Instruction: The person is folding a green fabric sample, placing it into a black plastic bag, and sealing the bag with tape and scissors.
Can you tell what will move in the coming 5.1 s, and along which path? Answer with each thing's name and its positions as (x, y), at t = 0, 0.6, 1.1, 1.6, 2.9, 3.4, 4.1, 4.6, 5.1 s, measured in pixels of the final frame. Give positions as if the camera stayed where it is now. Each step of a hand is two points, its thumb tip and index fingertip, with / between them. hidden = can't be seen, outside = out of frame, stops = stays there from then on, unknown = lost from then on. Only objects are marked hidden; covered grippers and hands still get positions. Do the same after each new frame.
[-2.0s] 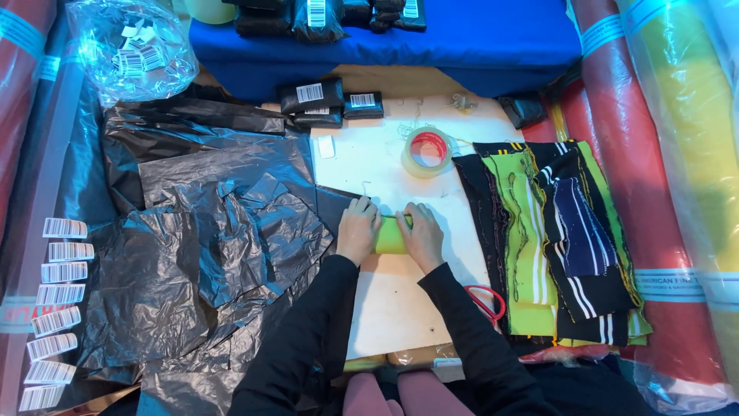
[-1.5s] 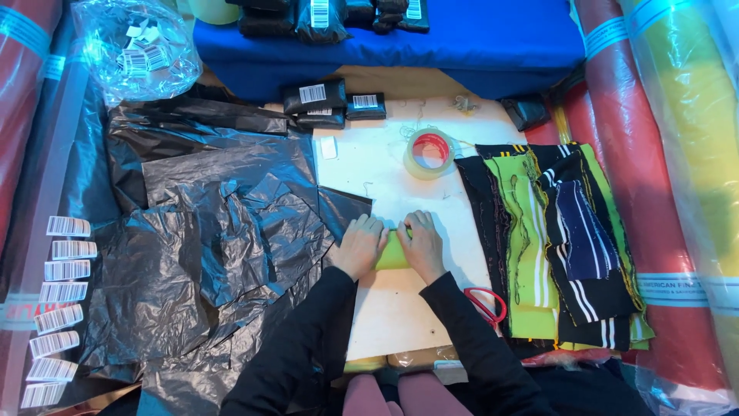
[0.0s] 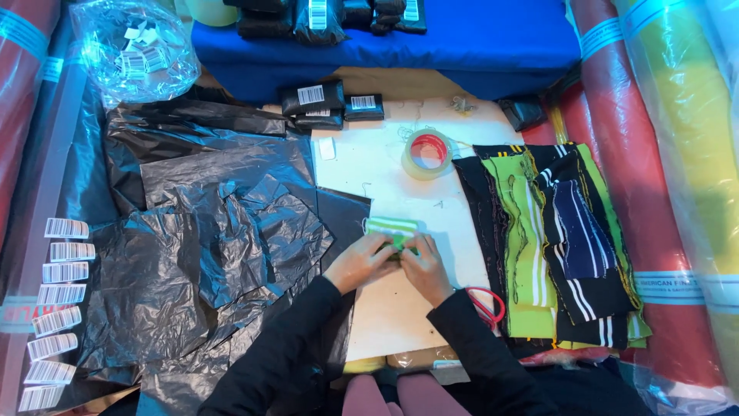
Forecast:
left hand: (398, 265)/(396, 248) (396, 259)/(399, 242) (386, 263)/(394, 255) (398, 243)/(396, 221) (405, 250)/(381, 217) (400, 259)/(380, 219) (397, 269)/(381, 227) (378, 264)/(385, 238) (378, 263)/(383, 235)
right hand: (401, 250)/(406, 257) (407, 238)/(405, 239) (393, 230)/(391, 225) (392, 234)/(393, 224) (400, 219)/(391, 210) (391, 219)/(385, 219) (392, 261)/(390, 233) (396, 258)/(392, 240) (398, 256)/(388, 235)

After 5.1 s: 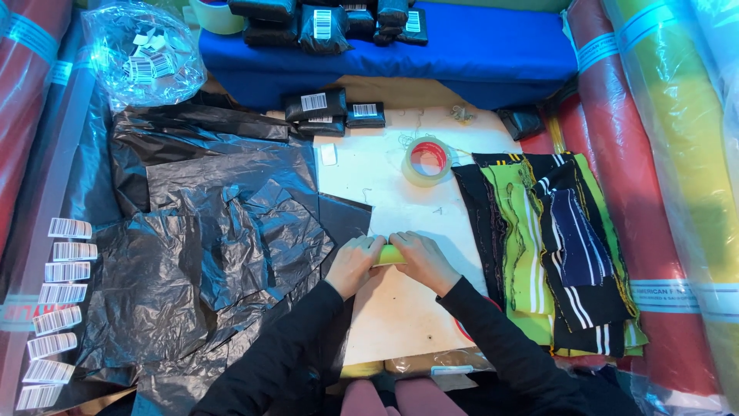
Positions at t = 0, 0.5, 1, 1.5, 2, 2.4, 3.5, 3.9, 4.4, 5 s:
green fabric sample with white stripes: (390, 254) (385, 252) (395, 245) (464, 231) (419, 246) (397, 255) (408, 254) (408, 254) (405, 249) (400, 248)
small black plastic bag: (277, 246) (277, 246) (277, 245) (399, 261) (399, 255) (405, 258) stops
left hand: (377, 268)/(383, 241) (380, 273)/(374, 229) (328, 250)/(318, 225) (430, 288)/(426, 254) (393, 274)/(381, 229) (389, 281)/(372, 219) (405, 253)/(402, 223) (402, 273)/(408, 232) (403, 263)/(409, 239) (405, 268)/(409, 251)
right hand: (397, 262)/(388, 240) (390, 263)/(392, 247) (393, 259)/(402, 238) (449, 237)/(459, 223) (406, 248)/(419, 235) (395, 265)/(400, 233) (397, 260)/(401, 231) (400, 258)/(407, 234) (402, 257)/(409, 227) (410, 228)/(418, 211)

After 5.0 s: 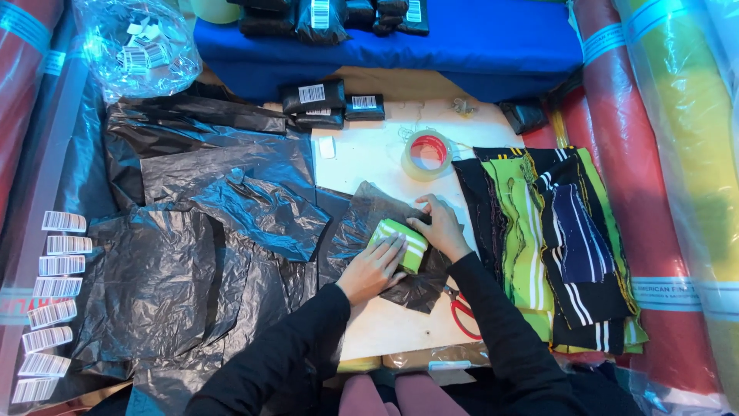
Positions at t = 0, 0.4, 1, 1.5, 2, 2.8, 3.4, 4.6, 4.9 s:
green fabric sample with white stripes: (400, 244) (399, 244) (399, 251) (402, 255) (407, 256) (405, 255) (401, 247) stops
left hand: (405, 264)/(409, 247) (401, 258)/(407, 250) (399, 251)/(397, 252) (406, 262)/(395, 254) (394, 255)/(396, 256) (400, 303)/(397, 264) (398, 241)/(388, 240) (394, 243)/(409, 212) (394, 244)/(407, 219)
right hand: (410, 223)/(419, 205) (407, 231)/(408, 230) (391, 269)/(403, 242) (396, 262)/(401, 244) (395, 305)/(401, 288) (412, 281)/(418, 282) (409, 257)/(417, 256) (409, 253)/(412, 252) (410, 252)/(412, 249)

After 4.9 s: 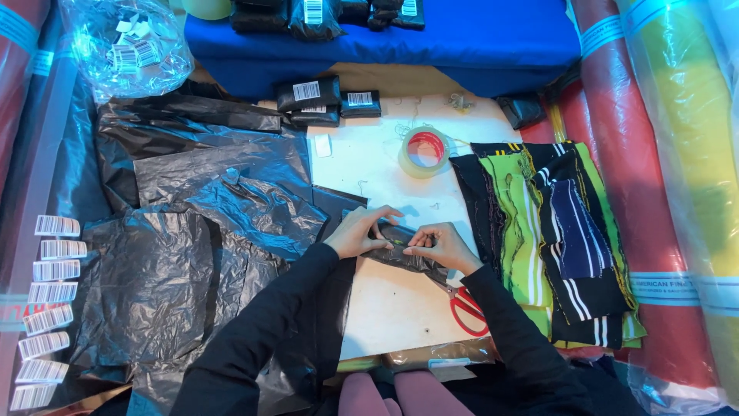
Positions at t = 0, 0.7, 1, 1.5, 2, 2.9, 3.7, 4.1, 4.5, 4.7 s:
left hand: (390, 242)/(402, 217) (397, 257)/(389, 240) (377, 232)/(368, 233) (378, 236)/(371, 235) (356, 225)/(359, 235) (377, 244)/(377, 239) (390, 252)/(391, 247) (391, 248)/(385, 253) (388, 249)/(390, 249) (392, 249)/(388, 247)
right hand: (407, 250)/(408, 247) (408, 249)/(410, 245) (408, 247)/(409, 242) (403, 235)/(399, 232) (406, 234)/(404, 216) (387, 247)/(387, 228) (383, 253)/(390, 229) (428, 251)/(452, 234) (436, 263)/(446, 244) (417, 247)/(425, 235)

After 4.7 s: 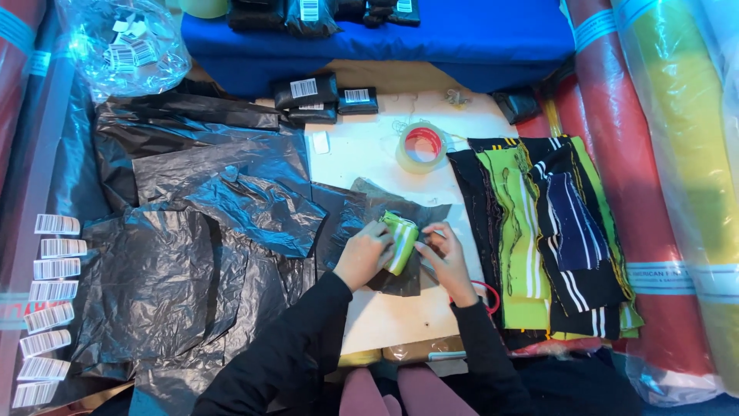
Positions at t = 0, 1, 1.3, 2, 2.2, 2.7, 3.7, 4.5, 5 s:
green fabric sample with white stripes: (397, 243) (388, 227) (385, 238) (384, 237) (383, 237) (383, 237) (401, 245) stops
small black plastic bag: (402, 240) (391, 239) (392, 239) (386, 235) (388, 236) (388, 236) (407, 245) stops
red-handled scissors: (482, 295) (482, 295) (482, 295) (482, 295) (482, 295) (482, 295) (466, 293) (497, 272) (463, 247)
crumpled black plastic sheet: (260, 211) (260, 211) (260, 211) (245, 177) (242, 183) stops
left hand: (394, 246)/(390, 244) (388, 228)/(382, 214) (384, 222)/(385, 220) (307, 175)/(304, 178) (369, 216)/(370, 207) (380, 202)/(377, 189) (394, 252)/(408, 217) (392, 236)/(398, 227) (396, 239)/(397, 234)
right hand: (418, 244)/(426, 232) (390, 254)/(398, 228) (388, 254)/(396, 224) (388, 253)/(397, 223) (388, 254)/(397, 224) (387, 254)/(395, 225) (468, 306)/(471, 289) (484, 296)/(499, 280) (454, 268)/(465, 248)

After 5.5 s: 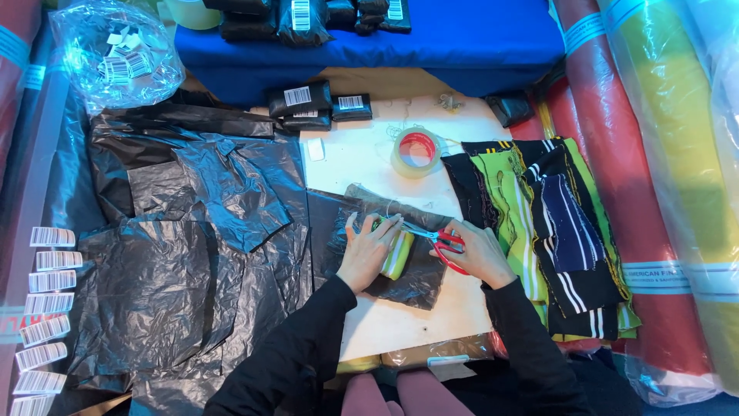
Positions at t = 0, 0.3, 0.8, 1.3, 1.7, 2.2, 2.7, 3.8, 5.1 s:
red-handled scissors: (435, 238) (428, 237) (425, 235) (421, 234) (438, 216) (412, 208) (401, 199) (408, 209) (454, 249)
left hand: (392, 242)/(396, 231) (391, 240)/(397, 231) (391, 241)/(396, 224) (392, 242)/(394, 227) (387, 245)/(390, 214) (392, 244)/(387, 201) (392, 244)/(386, 199) (396, 248)/(397, 239) (385, 244)/(411, 214)
right hand: (439, 253)/(444, 236) (430, 250)/(434, 236) (422, 253)/(432, 231) (420, 246)/(426, 231) (432, 225)/(444, 219) (403, 217)/(414, 207) (399, 208)/(404, 197) (407, 224)/(412, 210) (448, 261)/(463, 252)

